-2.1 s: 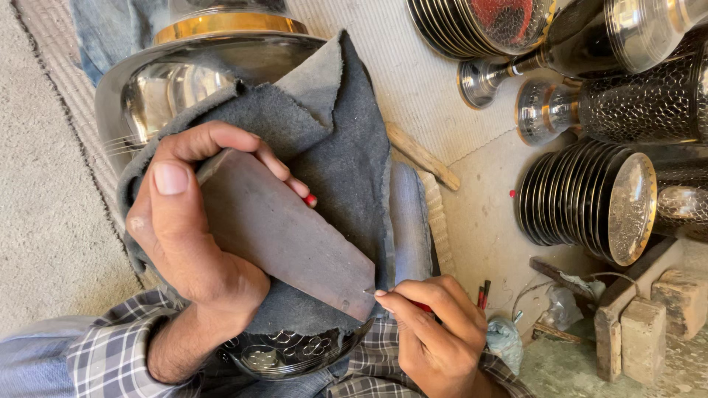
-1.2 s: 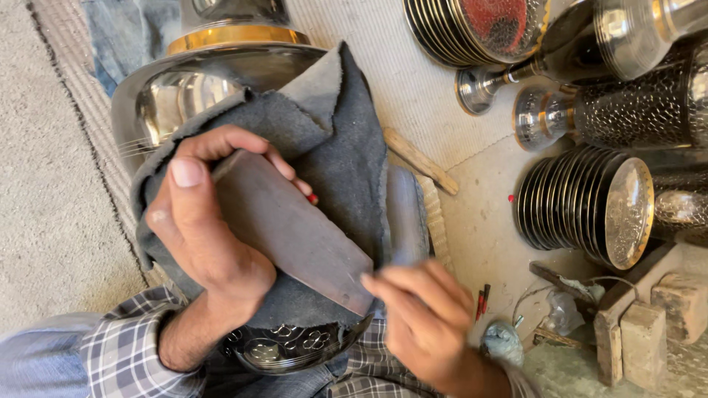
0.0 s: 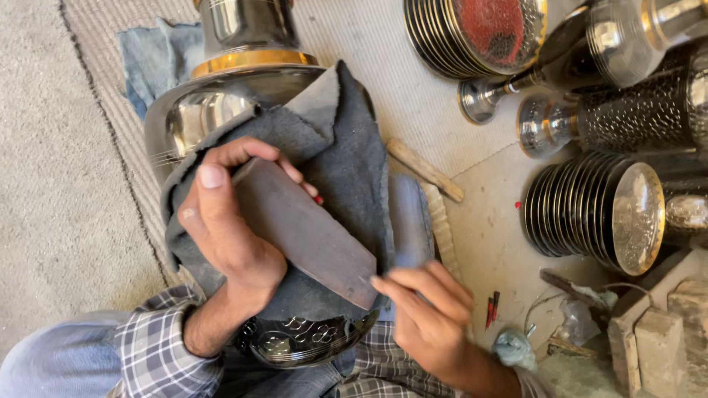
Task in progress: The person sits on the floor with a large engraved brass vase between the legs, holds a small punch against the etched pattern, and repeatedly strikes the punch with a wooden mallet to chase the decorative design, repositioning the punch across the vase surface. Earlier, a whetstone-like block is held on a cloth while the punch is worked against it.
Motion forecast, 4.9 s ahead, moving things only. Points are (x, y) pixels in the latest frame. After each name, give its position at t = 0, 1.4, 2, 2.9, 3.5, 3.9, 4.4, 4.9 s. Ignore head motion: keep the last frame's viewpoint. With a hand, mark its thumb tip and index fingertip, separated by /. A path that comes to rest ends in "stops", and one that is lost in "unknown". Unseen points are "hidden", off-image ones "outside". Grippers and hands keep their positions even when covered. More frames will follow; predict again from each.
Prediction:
grey whetstone block: (303, 232) (281, 224) (300, 231) (303, 231) (288, 226) (291, 226) stops
small red-banded metal punch: (398, 290) (330, 226) (407, 295) (395, 278) (336, 220) (345, 224) (385, 264) (404, 286)
left hand: (201, 168)/(268, 159) (176, 160)/(249, 152) (195, 171)/(265, 162) (197, 169)/(266, 160) (183, 162)/(255, 154) (189, 164)/(255, 149) (189, 165)/(261, 157) (190, 165)/(263, 159)
right hand: (396, 278)/(375, 266) (365, 251)/(344, 237) (397, 279)/(377, 267) (391, 270)/(369, 254) (362, 242)/(346, 233) (366, 244)/(347, 236) (385, 256)/(365, 247) (394, 288)/(385, 281)

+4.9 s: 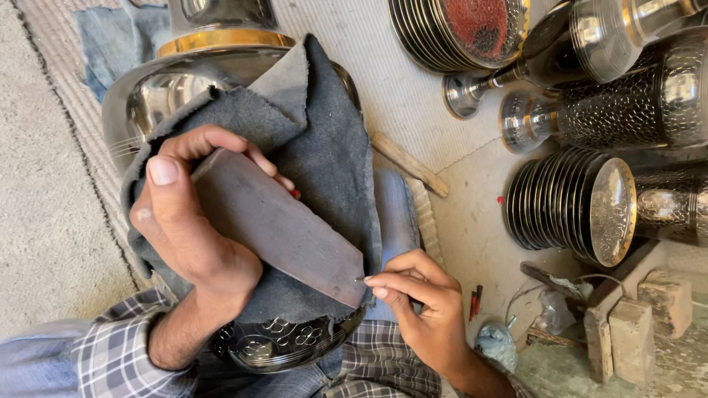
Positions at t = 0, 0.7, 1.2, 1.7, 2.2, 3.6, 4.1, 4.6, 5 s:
grey whetstone block: (278, 227) (278, 228) (279, 227) (280, 227) (281, 229) (276, 219) (268, 219) (295, 231) (293, 230)
small red-banded metal punch: (389, 283) (396, 290) (399, 290) (395, 293) (403, 302) (339, 232) (317, 218) (376, 258) (373, 257)
left hand: (157, 158)/(241, 153) (151, 154)/(241, 155) (154, 154)/(244, 153) (154, 154)/(244, 153) (162, 157)/(248, 154) (168, 158)/(246, 149) (164, 156)/(242, 145) (185, 162)/(253, 146) (181, 157)/(252, 146)
right hand: (380, 286)/(371, 279) (382, 290)/(377, 279) (396, 289)/(380, 279) (390, 295)/(380, 283) (399, 299)/(387, 286) (346, 257)/(327, 236) (341, 240)/(325, 229) (370, 254)/(345, 237) (365, 248)/(339, 231)

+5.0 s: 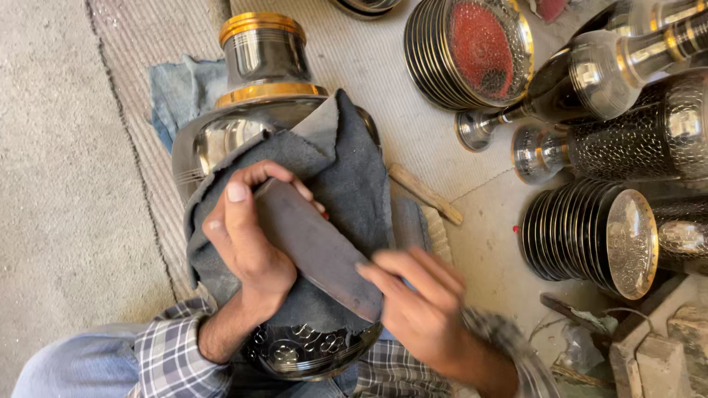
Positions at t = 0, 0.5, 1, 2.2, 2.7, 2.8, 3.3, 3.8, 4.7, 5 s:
grey whetstone block: (317, 249) (322, 249) (323, 250) (318, 247) (321, 247) (310, 245) (294, 241) (298, 239) (310, 246) (295, 241)
small red-banded metal punch: (389, 276) (408, 300) (402, 294) (407, 304) (404, 292) (353, 238) (328, 227) (356, 256) (391, 285) (339, 240)
left hand: (228, 184)/(284, 175) (242, 190)/(293, 179) (244, 189)/(295, 178) (234, 185)/(286, 177) (239, 185)/(289, 176) (226, 181)/(281, 172) (211, 174)/(270, 171) (211, 181)/(268, 170) (221, 182)/(276, 173) (212, 179)/(269, 170)
right hand: (381, 268)/(358, 251) (397, 292)/(377, 273) (397, 288)/(375, 270) (397, 293)/(376, 276) (395, 286)/(374, 266) (359, 257)/(342, 236) (347, 248)/(333, 234) (357, 259)/(337, 243) (385, 285)/(365, 266) (358, 261)/(341, 246)

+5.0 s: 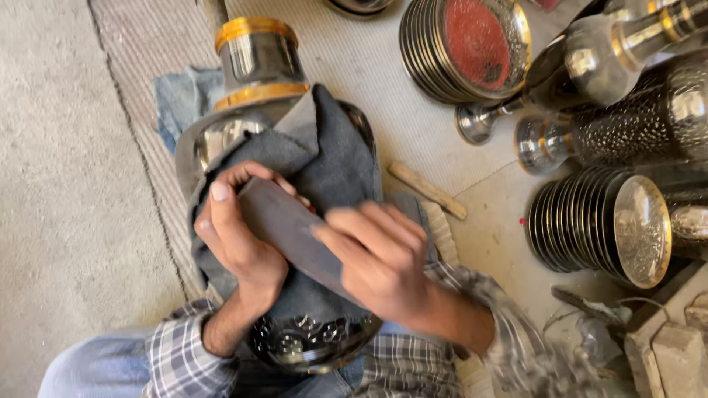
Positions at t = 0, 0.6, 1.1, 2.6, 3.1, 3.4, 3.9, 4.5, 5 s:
grey whetstone block: (297, 239) (314, 247) (307, 243) outside stops
dark grey cloth: (313, 180) (313, 180) (313, 180) (496, 243) (477, 269) stops
small red-banded metal punch: (341, 237) (405, 296) (403, 294) (528, 277) (459, 284) (400, 290) (249, 306) (309, 124) (354, 142)
dark wooden mallet stick: hidden hidden hidden (491, 324) (491, 324) (491, 324) (491, 324) (440, 282) (497, 184)
left hand: (215, 182)/(270, 172) (224, 190)/(278, 181) (222, 188)/(271, 175) outside (279, 352)/(286, 346) (345, 356)/(357, 374) (266, 322)/(253, 302) (317, 148)/(313, 102) (350, 163)/(366, 118)
right hand: (360, 257)/(343, 243) (391, 281)/(368, 263) (400, 297)/(390, 287) (516, 264)/(520, 259) (470, 274)/(463, 262) outside (430, 298)/(427, 299) (420, 304)/(433, 282) (412, 281)/(426, 238)

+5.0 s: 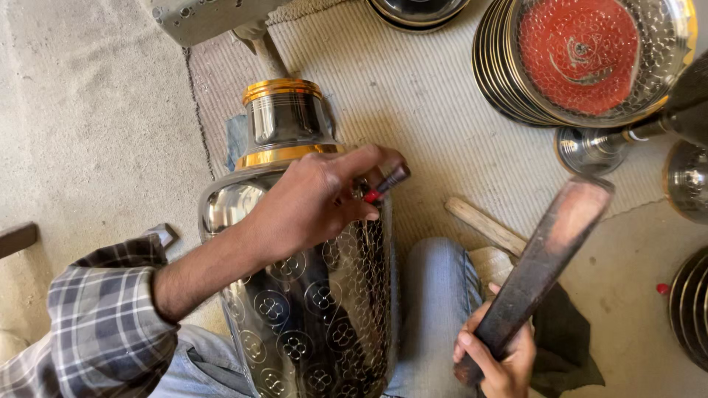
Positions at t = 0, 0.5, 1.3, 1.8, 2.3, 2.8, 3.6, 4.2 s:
small red-banded metal punch: (384, 186) (386, 199) (391, 209) (399, 223) (402, 248) (403, 239) (316, 203) (375, 202)
dark wooden mallet stick: (533, 279) (517, 249) (564, 229) (468, 238) (474, 262) (495, 244) (394, 101) (436, 139)
left hand: (380, 207)/(398, 161) (370, 222)/(403, 172) (375, 230)/(410, 188) (375, 235)/(421, 210) (374, 260)/(427, 242) (381, 246)/(430, 228) (324, 221)/(308, 180) (361, 222)/(379, 180)
right hand: (466, 333)/(496, 284) (451, 308)/(472, 290) (479, 283)/(540, 253) (453, 298)/(492, 249) (443, 319)/(509, 277) (456, 308)/(504, 263) (481, 203)/(454, 122) (466, 255)/(499, 164)

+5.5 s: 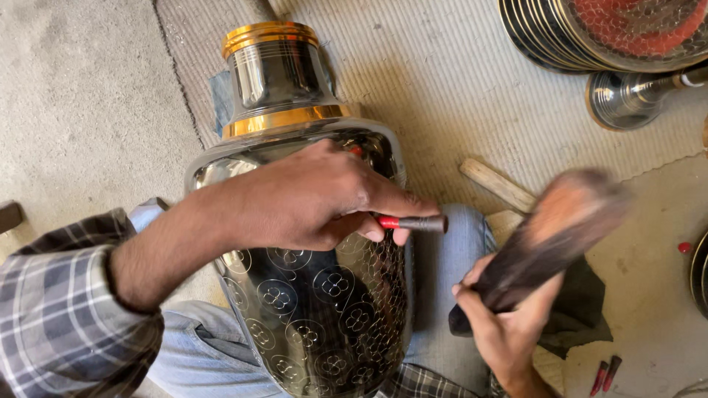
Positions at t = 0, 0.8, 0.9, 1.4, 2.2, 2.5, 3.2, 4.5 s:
small red-banded metal punch: (412, 223) (314, 184) (316, 195) (351, 174) (412, 226) (401, 211) (299, 201) (399, 219)
dark wooden mallet stick: (540, 250) (441, 74) (408, 144) (479, 102) (539, 247) (478, 213) (372, 92) (500, 201)
left hand: (382, 228)/(440, 215) (327, 201)/(305, 158) (326, 200)/(307, 166) (350, 199)/(342, 152) (372, 236)/(436, 216) (348, 217)/(413, 195) (318, 216)/(288, 175) (367, 231)/(418, 203)
right hand: (464, 282)/(537, 237) (506, 170)/(449, 90) (510, 159)/(427, 97) (506, 179)/(548, 73) (468, 283)/(533, 234) (481, 262)/(522, 203) (521, 167)/(433, 91) (483, 257)/(523, 196)

